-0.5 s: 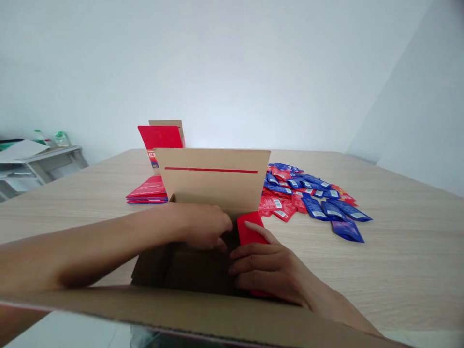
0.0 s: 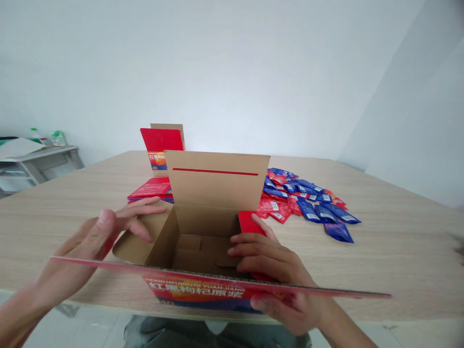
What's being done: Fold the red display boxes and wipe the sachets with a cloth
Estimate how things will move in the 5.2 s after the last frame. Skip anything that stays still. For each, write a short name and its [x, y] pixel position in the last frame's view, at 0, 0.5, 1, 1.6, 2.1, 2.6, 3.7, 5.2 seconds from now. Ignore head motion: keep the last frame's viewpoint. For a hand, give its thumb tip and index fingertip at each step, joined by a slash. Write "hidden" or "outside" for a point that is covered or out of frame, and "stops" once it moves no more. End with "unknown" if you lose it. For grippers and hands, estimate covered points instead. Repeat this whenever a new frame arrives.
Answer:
red display box: [207, 249] [210, 254] [214, 252] [160, 174] [143, 150] hidden [144, 157] [158, 154]
red display box: [152, 188] [152, 188] [152, 188] [152, 188] [152, 188] [152, 188] [177, 184] [203, 185]
stack of flat red boxes: [149, 196] [149, 196] [149, 196] [149, 196] [149, 196] [149, 196] [176, 199] [208, 248]
left hand: [114, 209]/[149, 238] [138, 259]/[139, 230] [175, 281]/[178, 260] unknown
right hand: [249, 305]/[237, 276] [247, 281]/[259, 244] [250, 277]/[260, 239] [252, 281]/[258, 241] [251, 285]/[251, 247] [247, 286]/[243, 245] [205, 189]/[207, 195] [259, 232]/[259, 239]

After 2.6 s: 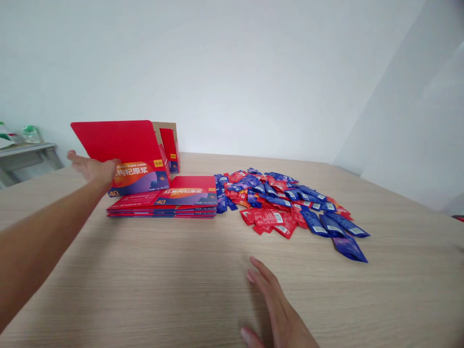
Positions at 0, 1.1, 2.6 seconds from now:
red display box: hidden [129, 162] [146, 158]
red display box: [168, 196] [169, 197] [208, 239]
stack of flat red boxes: [165, 209] [167, 210] [204, 277]
right hand: [253, 323]/[248, 273] [201, 199]/[203, 206] [267, 258]/[265, 262]

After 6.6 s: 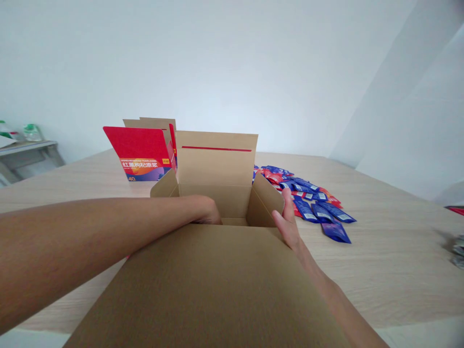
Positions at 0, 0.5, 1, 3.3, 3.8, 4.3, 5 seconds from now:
red display box: [216, 220] [214, 224] [207, 225] hidden hidden [136, 157] [136, 157]

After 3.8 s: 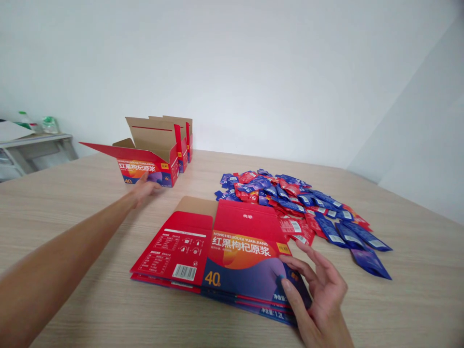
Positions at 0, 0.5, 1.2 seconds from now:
right hand: [285, 279]/[307, 251] [282, 278]/[304, 251] [279, 259]/[286, 233]

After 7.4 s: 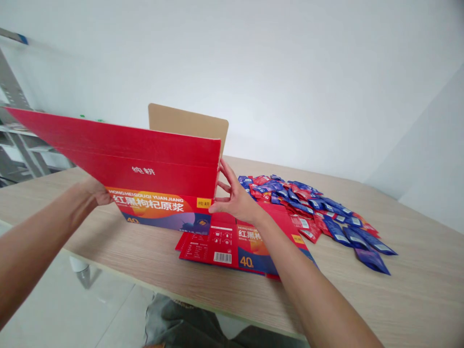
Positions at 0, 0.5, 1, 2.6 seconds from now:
red display box: [163, 184] [203, 206] [202, 194] [166, 161]
right hand: [206, 214]/[222, 155] [239, 228]/[236, 197] [229, 220]/[231, 197] [322, 239]/[350, 223]

